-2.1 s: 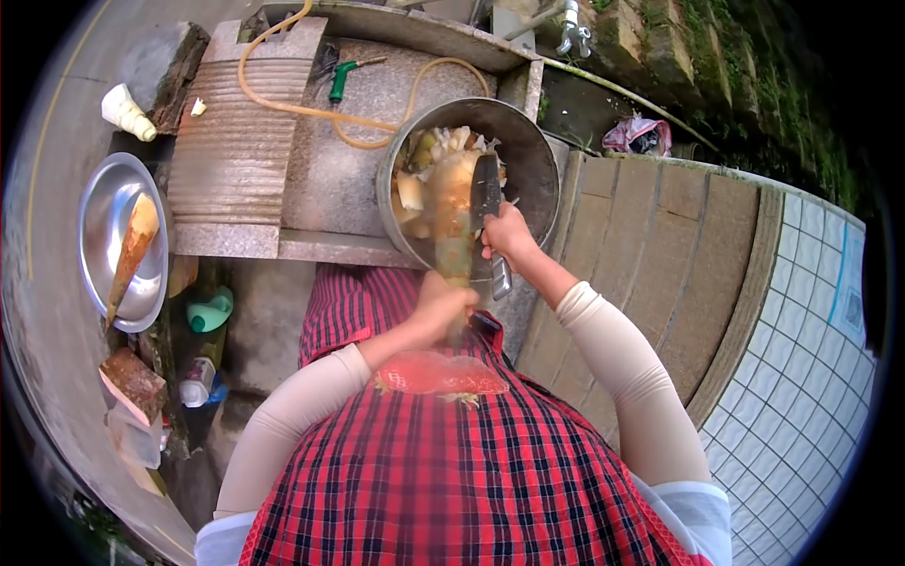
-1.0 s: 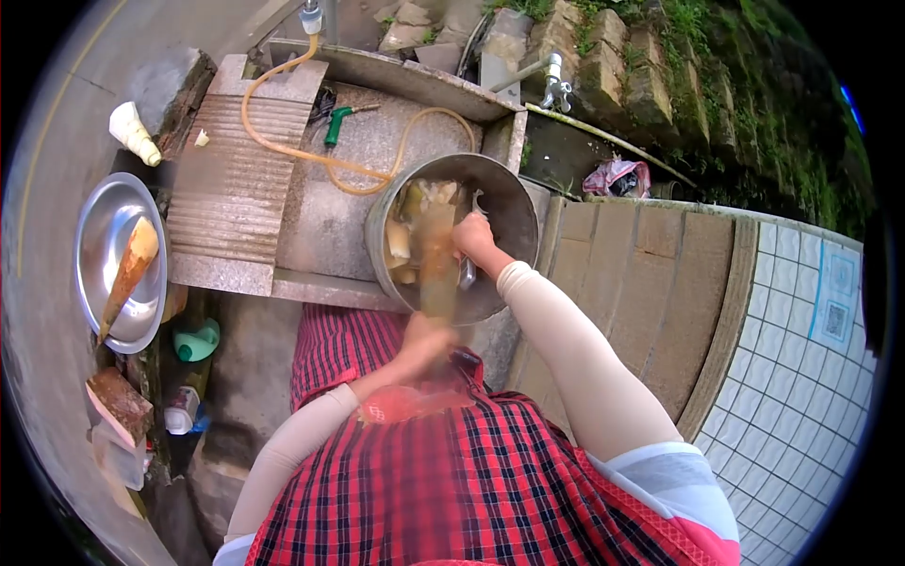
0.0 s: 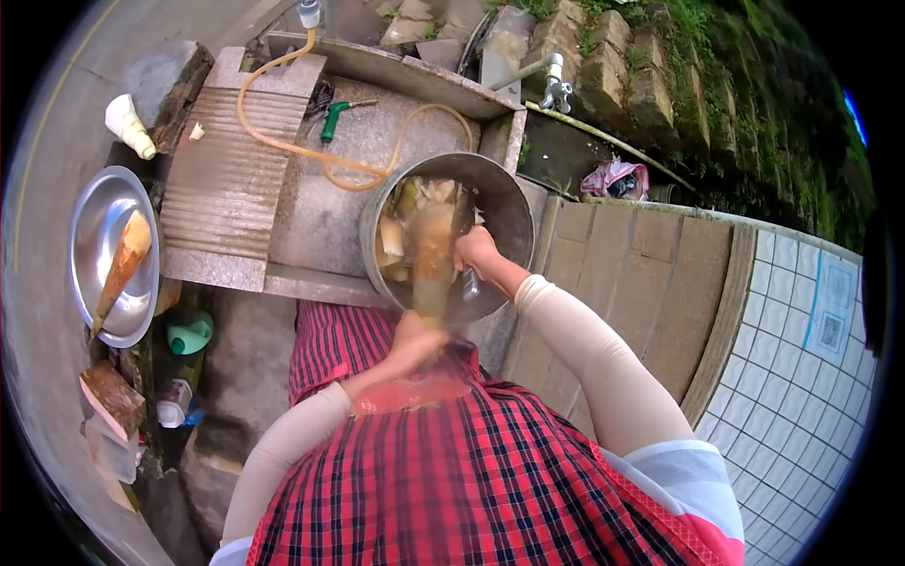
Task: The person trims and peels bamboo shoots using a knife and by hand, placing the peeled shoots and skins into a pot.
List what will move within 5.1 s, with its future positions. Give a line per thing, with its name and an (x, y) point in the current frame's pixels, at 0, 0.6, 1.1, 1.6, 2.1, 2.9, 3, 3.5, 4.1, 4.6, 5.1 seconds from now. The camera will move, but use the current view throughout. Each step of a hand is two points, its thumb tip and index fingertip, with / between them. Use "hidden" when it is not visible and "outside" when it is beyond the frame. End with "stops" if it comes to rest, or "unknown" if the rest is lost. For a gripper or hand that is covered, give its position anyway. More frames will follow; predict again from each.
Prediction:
steel kitchen knife: (464, 231) (470, 230) (475, 234) (465, 219) (465, 227) (467, 228) (468, 223) (464, 246) (463, 266) (461, 251) (454, 228)
right hand: (457, 247)/(456, 255) (467, 239)/(470, 246) (475, 243)/(484, 253) (464, 231)/(463, 239) (454, 252)/(451, 251) (461, 237)/(456, 248) (469, 232)/(463, 241) (464, 263)/(457, 270) (464, 282)/(456, 286) (462, 266)/(454, 272) (447, 234)/(449, 243)

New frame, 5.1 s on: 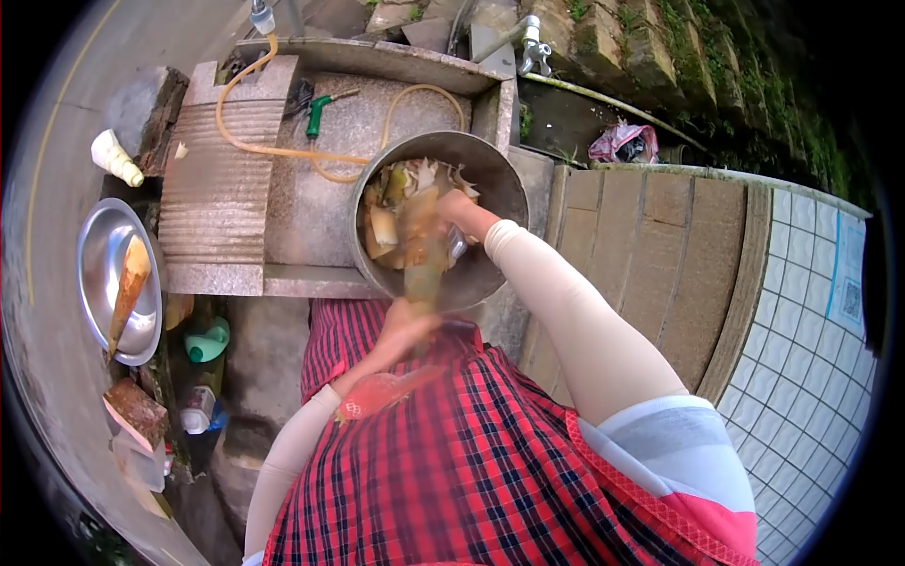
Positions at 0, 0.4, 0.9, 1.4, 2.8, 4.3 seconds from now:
steel kitchen knife: (445, 209) (454, 226) (454, 274) (450, 271) (448, 265) (223, 216)
large green-tipped bamboo shoot: (423, 256) (429, 265) (426, 269) (422, 273) (424, 270) (400, 250)
left hand: (438, 319)/(436, 324) (445, 324)/(442, 326) (444, 329)/(446, 322) (435, 335)/(439, 325) (434, 334)/(437, 322) (367, 359)/(375, 341)
right hand: (439, 217)/(442, 226) (454, 240)/(447, 249) (455, 285)/(454, 288) (449, 282)/(447, 279) (445, 283)/(444, 283) (238, 258)/(235, 228)

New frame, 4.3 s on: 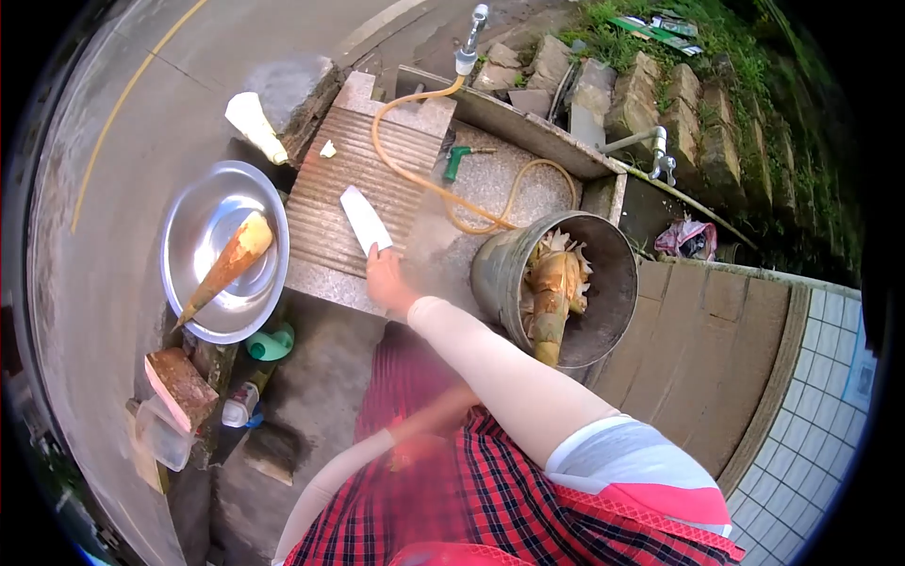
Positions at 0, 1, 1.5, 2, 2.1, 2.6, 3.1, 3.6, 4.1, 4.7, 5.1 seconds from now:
large green-tipped bamboo shoot: (550, 307) (574, 323) (567, 313) (575, 323) (574, 320) (576, 323) (580, 319) (577, 315) (572, 310) (579, 306) (585, 312)
bamboo husk piece: hidden hidden hidden hidden hidden hidden hidden hidden (558, 312) (573, 301) (575, 302)
left hand: (501, 396)/(507, 382) (565, 373)/(562, 372) (562, 377)/(548, 366) (567, 381)/(564, 374) (562, 382)/(561, 373) (561, 382)/(555, 372) (562, 381)/(556, 372) (559, 381)/(554, 372) (556, 377)/(552, 367) (558, 364)/(542, 356) (564, 365)/(555, 357)
right hand: (374, 274)/(377, 244) (563, 305)/(561, 314) (567, 310)/(556, 301) (564, 306)/(557, 309) (562, 307)/(555, 309) (560, 310)/(559, 307) (575, 298)/(569, 294) (578, 288)/(575, 292) (571, 297)/(572, 291) (580, 298)/(582, 295) (587, 298)/(587, 289)

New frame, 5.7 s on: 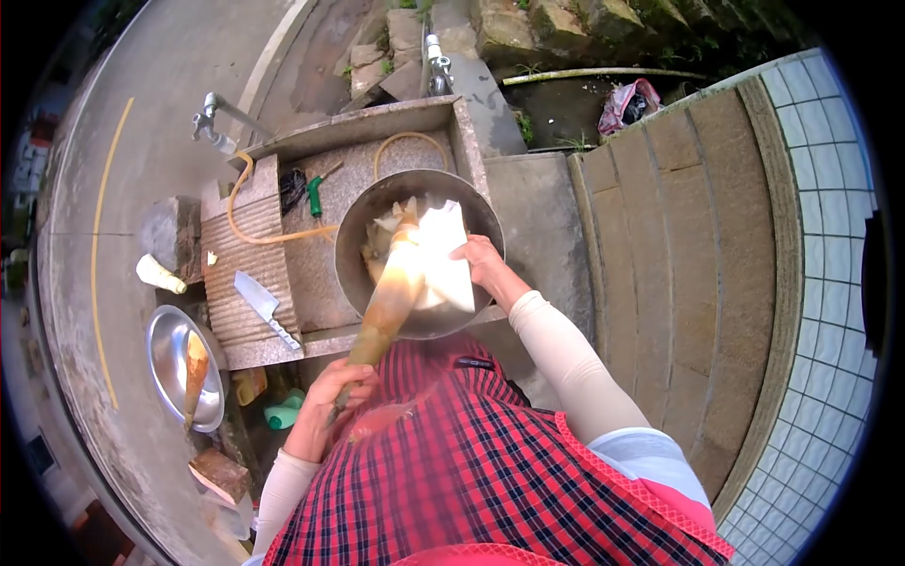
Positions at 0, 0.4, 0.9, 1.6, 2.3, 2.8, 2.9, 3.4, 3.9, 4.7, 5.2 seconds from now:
large green-tipped bamboo shoot: (390, 301) (367, 298) (383, 297) (347, 324) (404, 287) (407, 285) (406, 284) (408, 291) (408, 288) (393, 284) (373, 308)
bamboo husk piece: (447, 256) (442, 254) (434, 257) (413, 261) hidden hidden hidden hidden hidden hidden hidden
bamboo husk piece: hidden hidden hidden hidden hidden hidden hidden hidden (441, 288) (439, 275) (413, 274)
left hand: (361, 367)/(368, 365) (352, 355)/(366, 356) (361, 381)/(369, 375) (317, 437)/(324, 423) (411, 366)/(382, 350) (416, 363)/(384, 337) (417, 363)/(381, 334) (418, 363)/(388, 330) (423, 365)/(407, 331) (358, 365)/(388, 355) (334, 421)/(362, 399)
right hand: (459, 253)/(449, 238) (464, 240)/(462, 233) (443, 251)/(442, 250) (420, 281)/(416, 273) (418, 287)/(423, 291) (413, 261)/(421, 257) (411, 262)/(419, 257) (412, 265)/(416, 263) (436, 273)/(439, 265) (429, 242)/(438, 231) (431, 289)/(409, 260)

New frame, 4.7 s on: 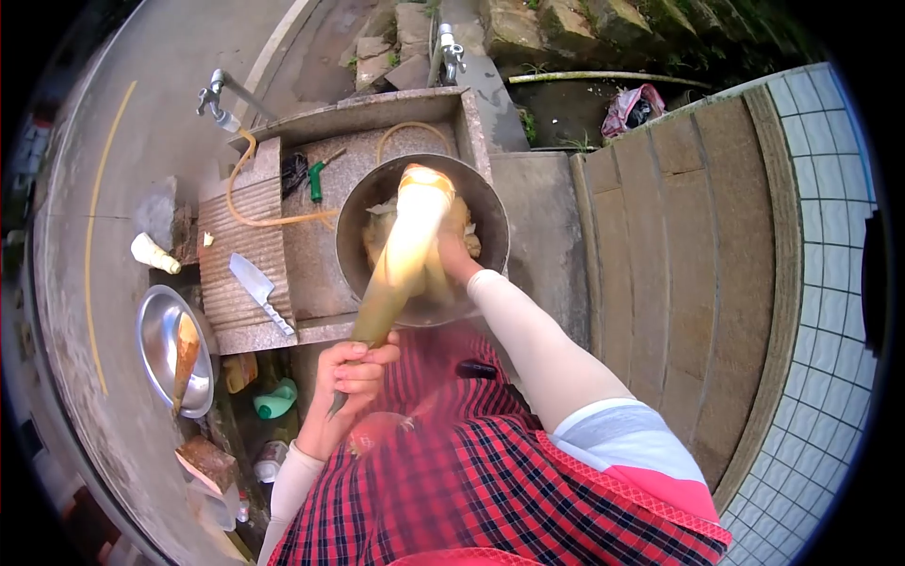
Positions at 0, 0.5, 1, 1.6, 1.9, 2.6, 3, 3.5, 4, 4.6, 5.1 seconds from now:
large green-tipped bamboo shoot: (399, 263) (378, 286) (392, 273) (382, 293) (386, 282) (395, 281) (382, 287) (409, 283) (399, 274) (390, 267) (358, 280)
bamboo husk piece: (440, 265) (415, 261) (414, 249) hidden hidden hidden hidden hidden hidden hidden hidden
bamboo husk piece: hidden hidden hidden hidden hidden hidden hidden (368, 288) (364, 283) (407, 278) (414, 261)
left hand: (358, 347)/(389, 338) (331, 405)/(361, 383) (367, 395)/(381, 373) (365, 389)/(358, 367) (382, 372)/(371, 355) (392, 370)/(373, 352) (361, 359)/(350, 337) (372, 342)/(370, 328) (377, 351)/(357, 321) (362, 359)/(360, 349) (336, 402)/(327, 375)
right hand: (431, 230)/(441, 220) (432, 277)/(411, 247) (407, 282)/(399, 262) (423, 278)/(426, 277) (401, 281)/(396, 283) (398, 283)/(398, 271) (392, 283)/(361, 280) (372, 276)/(371, 270) (429, 233)/(440, 245) (401, 280)/(392, 284) (446, 234)/(474, 208)

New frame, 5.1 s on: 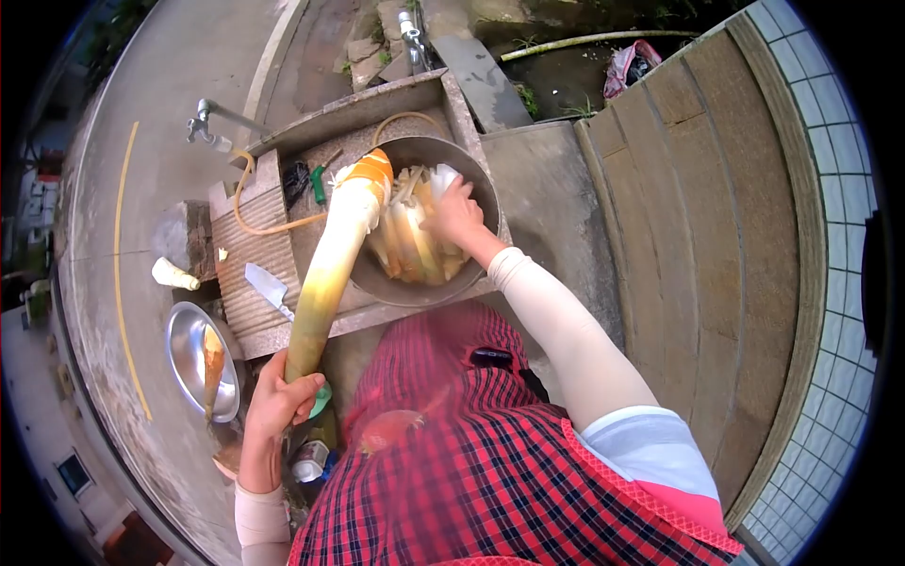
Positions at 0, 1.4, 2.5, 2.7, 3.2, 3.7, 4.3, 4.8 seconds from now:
large green-tipped bamboo shoot: (334, 263) (390, 262) (390, 260) (408, 258) (441, 267) (439, 264) (416, 265) (378, 256)
pale bamboo husk piece: (444, 184) (455, 206) stops
yellow-green bamboo husk piece: hidden hidden hidden hidden hidden (466, 273) (431, 271) (409, 260)
left hand: (321, 380)/(315, 356) (407, 344)/(385, 327) (391, 330)/(413, 323) (376, 275)/(367, 271) (431, 231)/(451, 237) (432, 235)/(453, 238) (424, 242)/(431, 244) (387, 240)/(401, 244)
right hand: (435, 212)/(459, 182) (395, 269)/(388, 264) (404, 259)/(396, 260) (416, 252)/(409, 252) (445, 252)/(452, 255) (465, 269)/(453, 263) (400, 253)/(426, 249) (375, 262)/(384, 243)

